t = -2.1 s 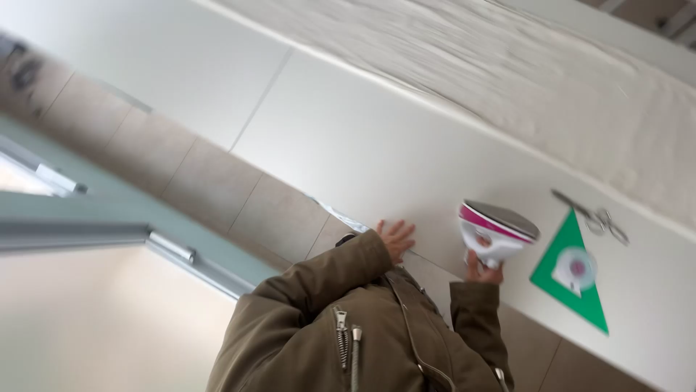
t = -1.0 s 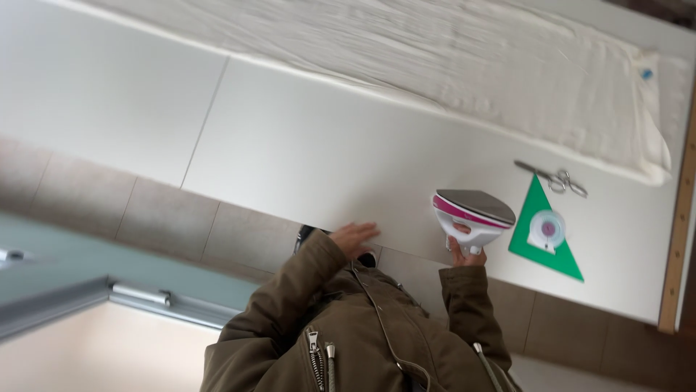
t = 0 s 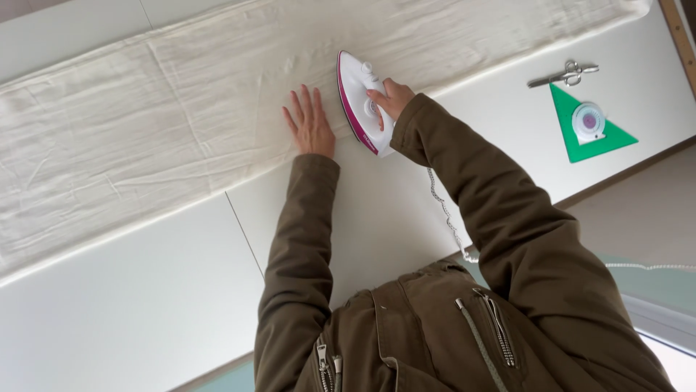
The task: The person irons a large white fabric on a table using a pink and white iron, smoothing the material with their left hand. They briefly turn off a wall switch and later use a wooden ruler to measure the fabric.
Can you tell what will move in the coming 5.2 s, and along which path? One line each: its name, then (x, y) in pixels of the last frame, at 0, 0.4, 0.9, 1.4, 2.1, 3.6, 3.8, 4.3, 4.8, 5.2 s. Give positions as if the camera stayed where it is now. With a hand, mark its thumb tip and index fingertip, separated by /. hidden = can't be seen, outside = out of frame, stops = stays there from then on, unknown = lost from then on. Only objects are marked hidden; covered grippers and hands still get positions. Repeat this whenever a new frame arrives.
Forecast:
pink and white iron: (364, 103) (358, 98) (359, 80) (370, 81) (365, 69) (345, 9) (327, 19) outside outside outside
left hand: (322, 117)/(316, 92) (330, 106)/(317, 82) (327, 103)/(314, 77) (329, 96)/(312, 73) (328, 94)/(312, 70) (294, 49)/(275, 19) (291, 31)/(283, 15) (297, 13)/outside outside outside
right hand: (367, 95)/(377, 103) (363, 86)/(377, 93) (366, 74)/(381, 77) (373, 78)/(386, 82) (374, 58)/(386, 61) outside outside outside outside outside

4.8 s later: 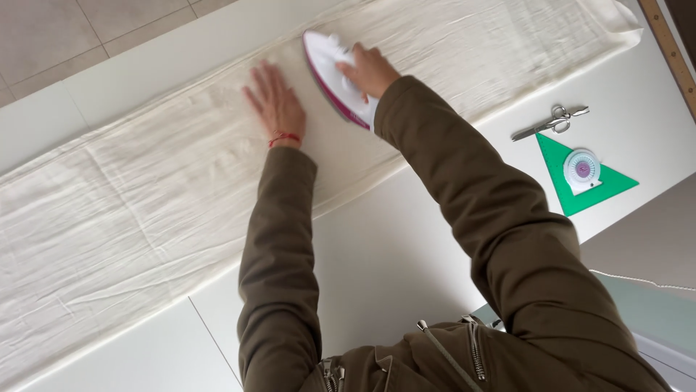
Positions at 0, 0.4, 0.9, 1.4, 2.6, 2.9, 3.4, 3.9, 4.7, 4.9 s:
pink and white iron: (339, 78) (326, 87) (343, 85) (335, 91) (383, 122) (386, 133) (374, 141) (407, 118) (407, 134) (380, 147)
left hand: (291, 94)/(270, 72) (290, 83)/(273, 57) (283, 81)/(288, 59) (275, 83)/(271, 36) (308, 112)/(299, 83) (352, 161)/(335, 139) (354, 159)/(339, 136) (350, 160)/(334, 140) (366, 151)/(350, 129) (336, 137)/(330, 120)
right hand: (339, 63)/(357, 61) (332, 67)/(346, 64) (343, 66)/(359, 68) (335, 87)/(351, 84) (383, 112)/(398, 119) (386, 123)/(400, 129) (375, 136)/(393, 135) (410, 106)/(425, 113) (407, 125)/(424, 127) (381, 144)/(397, 137)

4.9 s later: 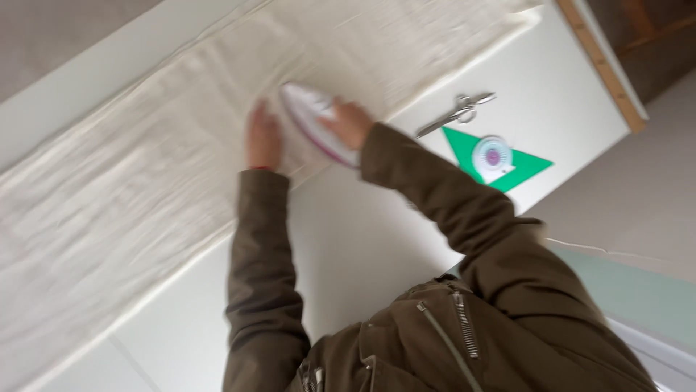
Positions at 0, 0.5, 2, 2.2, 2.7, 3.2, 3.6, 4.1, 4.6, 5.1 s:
pink and white iron: (319, 122) (251, 85) (273, 22) (258, 40) (284, 37) (295, 72) (278, 111) (341, 56) (412, 69) (462, 179)
left hand: (273, 118)/(264, 101) (200, 102)/(171, 86) (209, 64)/(179, 38) (221, 60)/(198, 31) (213, 53)/(186, 24) (183, 127)/(150, 104) (179, 140)/(144, 122) (180, 145)/(148, 126) (173, 149)/(140, 129) (205, 198)/(177, 180)
right hand: (319, 119)/(335, 109) (245, 85)/(259, 71) outside (253, 22)/(274, 18) (282, 22)/(297, 14) (295, 67)/(311, 59) (277, 107)/(295, 92) (339, 43)/(358, 49) (425, 55)/(428, 57) (478, 193)/(480, 185)

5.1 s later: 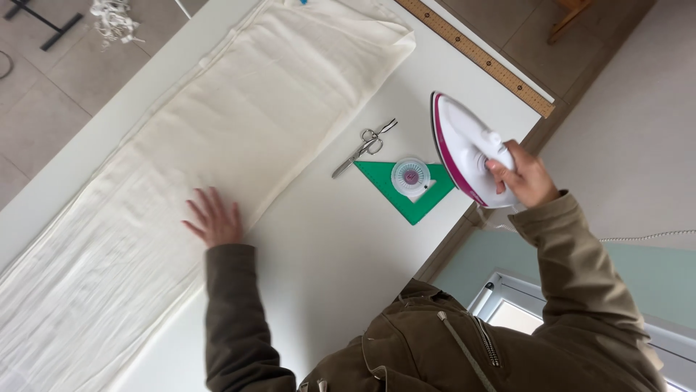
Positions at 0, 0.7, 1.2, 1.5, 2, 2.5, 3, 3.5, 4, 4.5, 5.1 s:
pink and white iron: (472, 151) (382, 204) (281, 248) (271, 247) (294, 242) (318, 211) (355, 195) (316, 235) (240, 287) (247, 281) (253, 267)
left hand: (235, 202)/(209, 187) (266, 253)/(247, 241) (267, 265)/(243, 254) (260, 267)/(234, 257) (258, 268)/(232, 258) (251, 268)/(225, 258) (252, 267)/(226, 257) (216, 303)/(193, 290) (220, 294)/(195, 285) stops
right hand: (490, 161)/(491, 156) (386, 206)/(392, 196) (274, 247)/(291, 241) (269, 246)/(286, 242) (289, 239)/(305, 233) (315, 206)/(331, 203) (353, 187)/(366, 185) (311, 232)/(327, 225) (231, 284)/(250, 276) (239, 275)/(258, 266) (249, 263)/(267, 255)

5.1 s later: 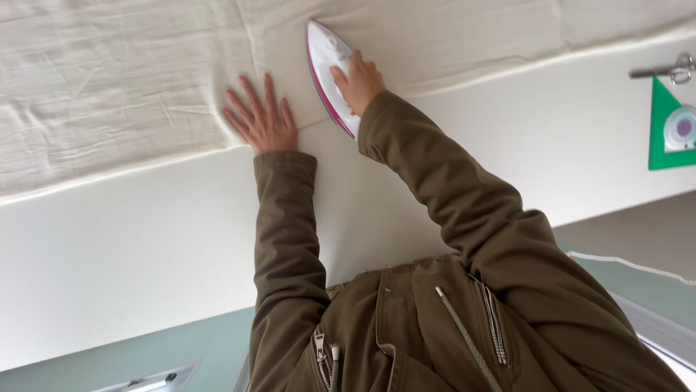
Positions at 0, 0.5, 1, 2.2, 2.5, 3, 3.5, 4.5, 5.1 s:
pink and white iron: (333, 77) (349, 70) (374, 66) (458, 54) (503, 34) outside outside outside outside
left hand: (282, 99)/(265, 73) (278, 97)/(262, 71) (276, 97)/(259, 70) (274, 95)/(257, 71) (274, 85)/(257, 60) (272, 19)/outside outside outside outside
right hand: (333, 68)/(351, 73) (352, 62)/(370, 68) (374, 61)/(391, 67) (465, 37)/(474, 50) (514, 14)/(520, 29) outside outside outside outside

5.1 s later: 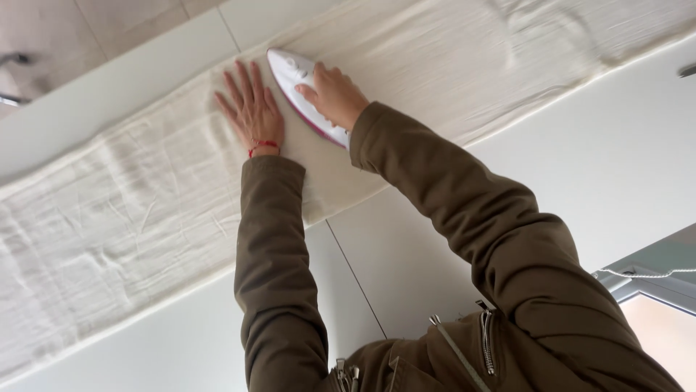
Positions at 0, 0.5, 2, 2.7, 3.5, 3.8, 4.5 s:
pink and white iron: (306, 96) (376, 46) (359, 114) (447, 64) (313, 169) (383, 139) (500, 73)
left hand: (266, 89)/(252, 62) (255, 87)/(241, 57) (304, 125)/(286, 104) (230, 158)/(212, 138) (265, 195)/(244, 180) (266, 202)/(247, 186) (245, 209)/(227, 193)
right hand: (297, 90)/(317, 89) (373, 25)/(393, 16) (351, 102)/(373, 93) (449, 40)/(466, 50) (305, 172)/(322, 152) (378, 130)/(400, 123) (504, 54)/(522, 58)

